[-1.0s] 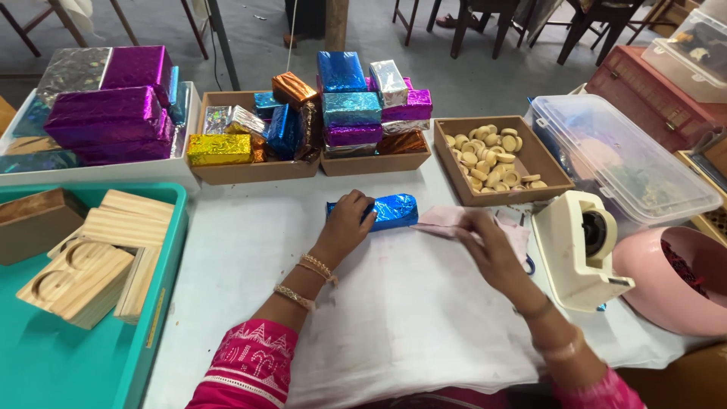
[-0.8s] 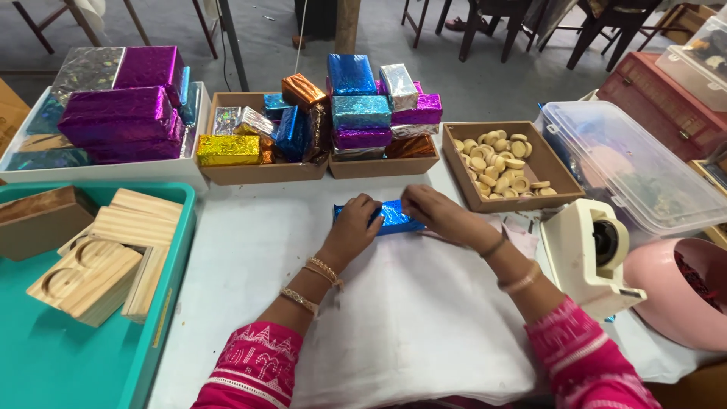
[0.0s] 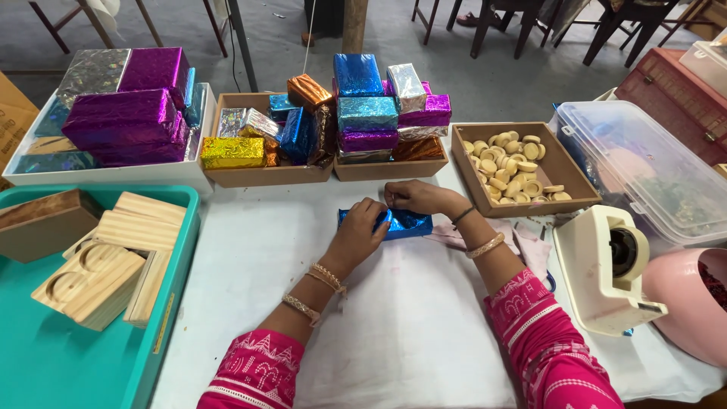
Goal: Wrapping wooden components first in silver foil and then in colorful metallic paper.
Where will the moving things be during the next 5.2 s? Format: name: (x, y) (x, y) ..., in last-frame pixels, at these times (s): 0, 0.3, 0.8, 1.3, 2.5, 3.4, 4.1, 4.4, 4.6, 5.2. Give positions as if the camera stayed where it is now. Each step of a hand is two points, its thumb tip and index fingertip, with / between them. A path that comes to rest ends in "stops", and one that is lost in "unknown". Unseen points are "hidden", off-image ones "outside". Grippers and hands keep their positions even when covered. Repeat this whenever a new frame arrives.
block wrapped in blue metallic paper: (387, 224) (388, 223) (388, 223) (371, 184) (377, 201) stops
left hand: (389, 224)/(385, 211) (389, 224)/(387, 208) (397, 240)/(390, 202) (376, 208)/(349, 171) (377, 185)/(377, 169) (375, 176)/(373, 171) (374, 184)/(356, 168) (368, 184)/(351, 179) (366, 182)/(355, 177) (364, 183)/(364, 174)
right hand: (391, 204)/(392, 203) (394, 200)/(393, 204) (403, 195)/(401, 196) (402, 163)/(408, 155) (384, 192)/(387, 169) (385, 183)/(389, 162) (380, 185)/(383, 162) (380, 185)/(382, 158) (379, 186)/(378, 155) (381, 187)/(375, 161)

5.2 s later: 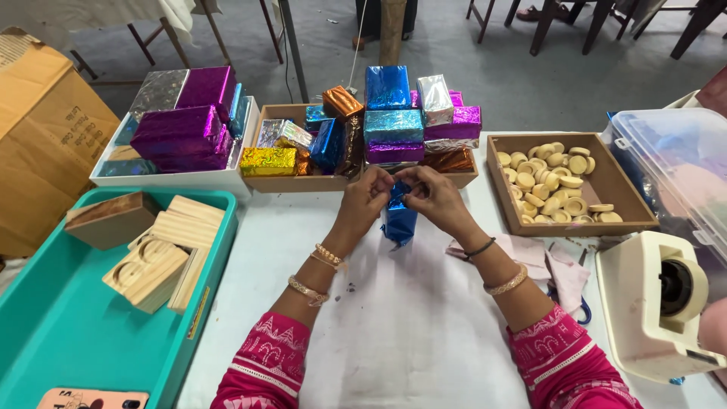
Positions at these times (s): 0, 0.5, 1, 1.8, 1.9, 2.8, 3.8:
left hand: (389, 194)/(389, 186) (396, 196)/(394, 191) (402, 197)/(396, 176) (404, 196)/(404, 188) (403, 197)/(404, 188) (403, 195)/(403, 183) (403, 206)/(408, 196)
right hand: (406, 199)/(400, 172) (405, 195)/(401, 173) (409, 193)/(407, 183) (412, 187)/(408, 179) (413, 186)/(410, 180) (416, 193)/(416, 189) (418, 205)/(421, 195)

